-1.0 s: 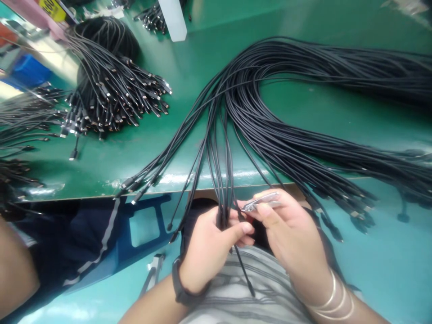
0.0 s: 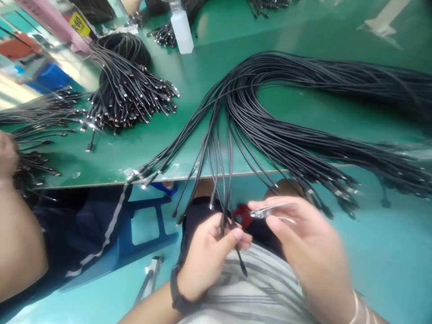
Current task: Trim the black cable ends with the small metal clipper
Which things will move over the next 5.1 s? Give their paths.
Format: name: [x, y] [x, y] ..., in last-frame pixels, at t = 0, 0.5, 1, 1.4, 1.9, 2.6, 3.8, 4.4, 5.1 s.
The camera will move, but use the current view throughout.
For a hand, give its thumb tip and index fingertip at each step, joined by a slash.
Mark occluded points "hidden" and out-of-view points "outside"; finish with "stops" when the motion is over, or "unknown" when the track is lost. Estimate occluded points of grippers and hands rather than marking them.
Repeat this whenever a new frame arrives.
small metal clipper: [269, 211] [261, 211] [263, 203] [256, 203] [255, 203] [295, 197] [260, 220] [265, 211] [267, 208]
handful of black cables: [224, 198] [231, 198] [223, 195] [226, 195] [228, 195] [227, 199] [226, 201] [234, 199] [238, 198]
left hand: [244, 226]/[240, 229] [250, 225]/[249, 225] [247, 218]/[239, 219] [242, 215]/[245, 220] [244, 217]/[246, 224] [244, 235]/[239, 222] [252, 235]/[241, 240] [245, 222]/[252, 230] [250, 221]/[252, 229]
right hand: [263, 211]/[262, 205] [257, 209]/[256, 210] [264, 199]/[263, 201] [252, 200]/[251, 203] [248, 200]/[250, 206] [288, 199]/[289, 193] [250, 216]/[252, 219] [262, 209]/[259, 208] [263, 204]/[261, 207]

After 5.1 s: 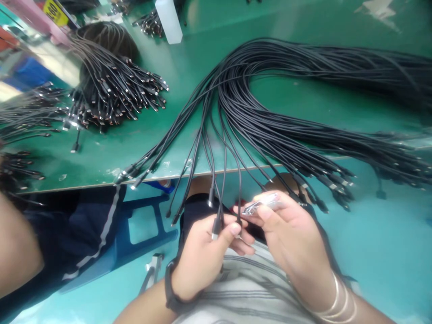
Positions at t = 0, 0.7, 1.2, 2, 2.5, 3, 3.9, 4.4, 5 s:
small metal clipper: [259, 205] [276, 219] [260, 228] [261, 224] [265, 215] [264, 223] [338, 179] [257, 203] [256, 202]
handful of black cables: [229, 196] [184, 214] [226, 200] [225, 199] [228, 199] [231, 195] [259, 173] [233, 188] [233, 188]
left hand: [243, 220]/[245, 227] [217, 237]/[225, 227] [242, 244]/[245, 265] [244, 239]/[247, 253] [251, 243]/[234, 248] [243, 237]/[260, 237] [225, 214]/[228, 209] [233, 222]/[244, 237] [237, 222]/[241, 236]
right hand: [255, 202]/[254, 204] [265, 219]/[265, 216] [251, 236]/[256, 229] [251, 223]/[251, 227] [257, 216]/[259, 216] [255, 226]/[258, 225] [318, 182]/[320, 169] [251, 202]/[252, 200] [251, 199]/[252, 197]

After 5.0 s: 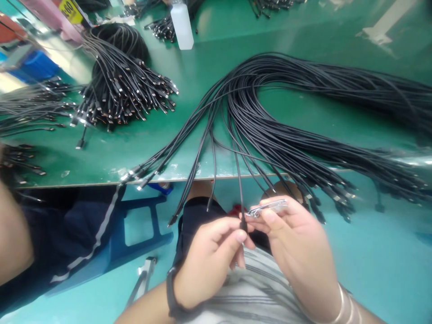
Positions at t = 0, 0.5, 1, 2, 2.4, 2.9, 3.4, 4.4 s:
small metal clipper: [266, 209] [261, 213] [260, 212] [255, 188] [253, 178] [246, 181] [248, 181] [248, 193]
handful of black cables: [241, 193] [239, 193] [239, 194] [222, 179] [229, 170] [229, 170] [230, 171] [225, 169]
left hand: [246, 228]/[249, 243] [251, 233]/[234, 239] [250, 232]/[235, 240] [229, 201]/[229, 200] [233, 196]/[235, 193] [229, 199]/[234, 196] [230, 200]/[235, 197] [227, 196]/[234, 201]
right hand: [262, 205]/[261, 204] [260, 211]/[257, 210] [257, 210]/[256, 211] unknown

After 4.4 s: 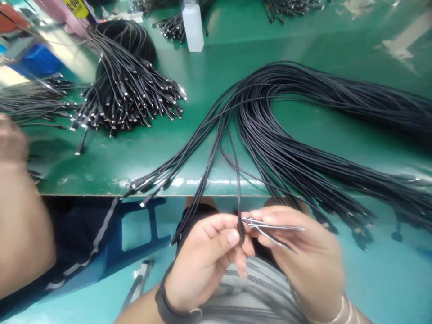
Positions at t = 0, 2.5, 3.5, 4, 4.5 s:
small metal clipper: [269, 229] hidden [277, 237] [278, 236] [274, 232]
handful of black cables: [239, 193] [221, 207] [239, 207] stops
left hand: [243, 229]/[251, 236] [207, 250]/[213, 262] [258, 250]/[258, 247] [256, 248]/[257, 249] [258, 255]/[256, 260]

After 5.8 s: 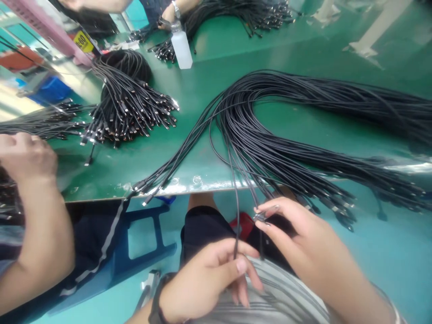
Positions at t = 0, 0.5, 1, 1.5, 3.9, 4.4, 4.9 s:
small metal clipper: [266, 213] [286, 199] [257, 227] [253, 227] hidden [244, 241] [243, 240]
handful of black cables: [238, 205] [229, 208] [225, 208] [224, 206] [213, 190] [216, 203] [219, 204]
left hand: [253, 255]/[256, 259] [245, 248]/[247, 251] [239, 246]/[245, 259] [238, 244]/[243, 259] [236, 254]/[217, 254] [239, 248]/[224, 258] [240, 246]/[224, 258]
right hand: [259, 220]/[256, 217] [274, 205]/[274, 199] [248, 228]/[251, 226] [244, 226]/[248, 226] unknown

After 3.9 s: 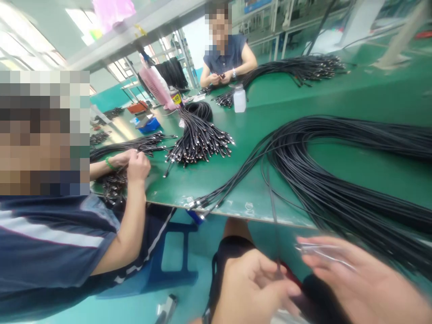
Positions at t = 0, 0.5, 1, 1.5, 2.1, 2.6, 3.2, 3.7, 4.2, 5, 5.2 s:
small metal clipper: hidden [318, 273] [319, 270] [324, 263] [329, 268] [339, 254] [348, 242] [321, 253] [325, 250] stops
handful of black cables: [274, 216] [277, 229] [280, 231] [272, 228] [285, 231] hidden hidden hidden [282, 225] [289, 218] [290, 220]
small bunch of black cables: [229, 186] [229, 186] [229, 186] [229, 186] [229, 186] [229, 186] [257, 209] [253, 201] stops
left hand: [304, 288]/[279, 282] [307, 282]/[289, 288] [307, 282]/[289, 289] [300, 273]/[309, 289] [302, 279]/[313, 308] [273, 250]/[265, 219] [256, 223]/[268, 224] [255, 270]/[262, 302] [308, 258]/[302, 262] [309, 258]/[304, 261] [313, 258]/[304, 259]

